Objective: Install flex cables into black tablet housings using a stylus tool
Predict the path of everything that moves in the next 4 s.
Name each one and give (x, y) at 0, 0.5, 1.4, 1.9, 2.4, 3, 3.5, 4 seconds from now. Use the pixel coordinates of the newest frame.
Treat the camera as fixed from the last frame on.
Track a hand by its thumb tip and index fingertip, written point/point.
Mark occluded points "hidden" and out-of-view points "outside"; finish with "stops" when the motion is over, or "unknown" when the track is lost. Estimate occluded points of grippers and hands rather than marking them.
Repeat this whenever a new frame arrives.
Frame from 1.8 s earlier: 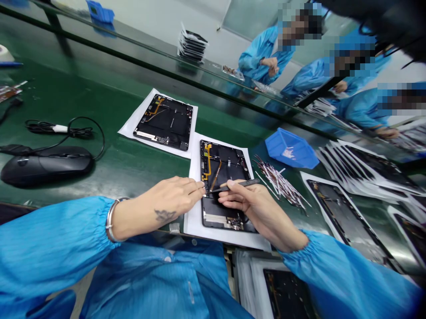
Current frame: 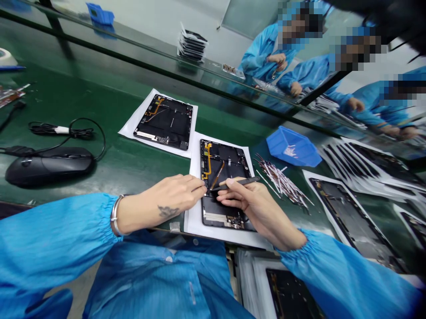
black stylus tweezers: (235, 184) (235, 185) (291, 211) (292, 211) (292, 210) (357, 277) hidden hidden
black tablet housing on white sheet: (226, 183) (226, 183) (224, 180) (177, 104) (166, 111) stops
black tablet housing on white sheet: (292, 295) (292, 295) (292, 295) (292, 295) (292, 295) (292, 295) (292, 295) (299, 309)
thin copper flex cable: (219, 174) (219, 173) (218, 162) hidden hidden hidden hidden hidden
left hand: (192, 196)/(202, 194) (198, 197)/(201, 197) (223, 156)/(209, 147) (174, 66)/(171, 78) (178, 70)/(176, 40) (210, 183)/(236, 179) (217, 185)/(241, 183) unknown
right hand: (223, 179)/(220, 186) (223, 179)/(220, 186) (298, 206)/(261, 206) (299, 208)/(264, 199) (301, 203)/(266, 194) (366, 283)/(319, 258) (273, 292)/(275, 290) (288, 298)/(281, 296)

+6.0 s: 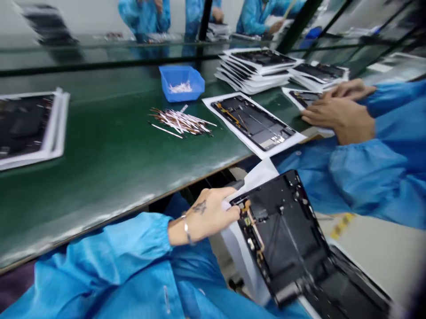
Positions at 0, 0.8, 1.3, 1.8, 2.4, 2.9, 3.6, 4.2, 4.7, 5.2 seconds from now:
black stylus tweezers: hidden hidden (209, 192) (204, 176) (215, 169) (136, 122) (118, 109) (98, 127) (91, 136) (98, 134)
black tablet housing on white sheet: (282, 235) (107, 171) (98, 166) (103, 170) stops
thin copper flex cable: hidden hidden hidden hidden (157, 117) (118, 121) (105, 104) (86, 120) (84, 126) (32, 123)
left hand: (235, 209)/(239, 212) (64, 130)/(70, 131) (91, 115)/(105, 112) (152, 126)/(150, 130) (142, 118)/(141, 124) (91, 122)/(96, 122) (77, 177)/(69, 187) (93, 160)/(99, 160) (92, 163)/(95, 173) (56, 143)/(67, 154)

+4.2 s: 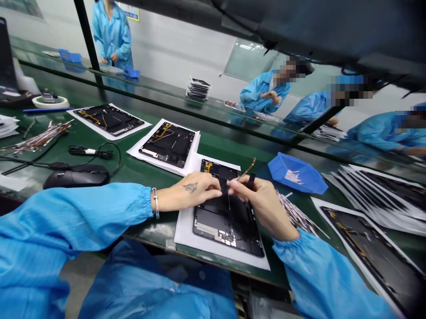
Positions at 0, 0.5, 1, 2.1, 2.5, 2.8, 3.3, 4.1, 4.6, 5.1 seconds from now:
black stylus tweezers: (251, 182) (245, 186) (247, 185) (237, 189) (235, 189) (236, 189) (237, 189) (237, 190) (230, 199) (226, 202)
thin copper flex cable: (245, 172) (242, 175) (210, 154) (221, 174) (221, 174) (220, 170) (220, 170) (221, 182) (215, 192) (211, 193)
left hand: (221, 194)/(220, 194) (224, 199)/(217, 204) (213, 172)/(209, 179) (211, 189)/(208, 193) (212, 190)/(208, 194) (213, 187)/(209, 192) (216, 187)/(211, 192) (210, 188)/(211, 189) (194, 202)/(196, 205) (189, 205)/(196, 211)
right hand: (230, 181)/(232, 192) (225, 185)/(225, 194) (235, 180)/(227, 190) (222, 189)/(221, 196) (219, 190)/(217, 194) (222, 188)/(219, 191) (221, 188)/(220, 192) (226, 187)/(223, 190) (219, 195)/(221, 199) (213, 198)/(216, 204)

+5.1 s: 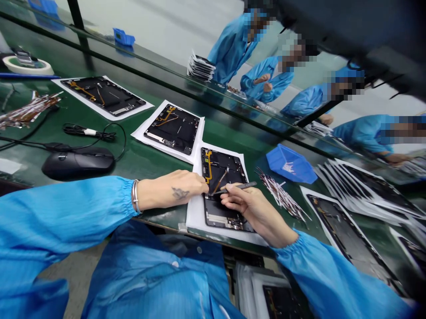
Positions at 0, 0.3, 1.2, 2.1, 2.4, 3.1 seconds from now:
black stylus tweezers: (234, 189) (233, 188) (234, 188) (235, 188) (238, 188) (287, 214)
thin copper flex cable: (221, 181) (220, 180) (219, 180) (219, 180) (220, 180) (247, 184)
left hand: (197, 191)/(203, 197) (197, 192)/(201, 197) (195, 192)/(202, 198) (200, 198)/(200, 202) (198, 196)/(201, 200) (207, 167)/(199, 149)
right hand: (222, 186)/(223, 191) (221, 185)/(222, 190) (222, 185)/(220, 190) (222, 185)/(220, 191) (226, 186)/(223, 190) (276, 205)/(260, 206)

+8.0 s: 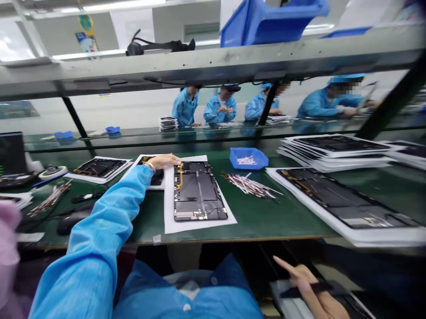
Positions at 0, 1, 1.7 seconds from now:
black stylus tweezers: (310, 289) (279, 214) hidden
left hand: (185, 166)/(180, 169) (247, 184)/(245, 186) (222, 162)/(221, 165)
right hand: (292, 275)/(274, 260) (264, 210)/(257, 208) unknown

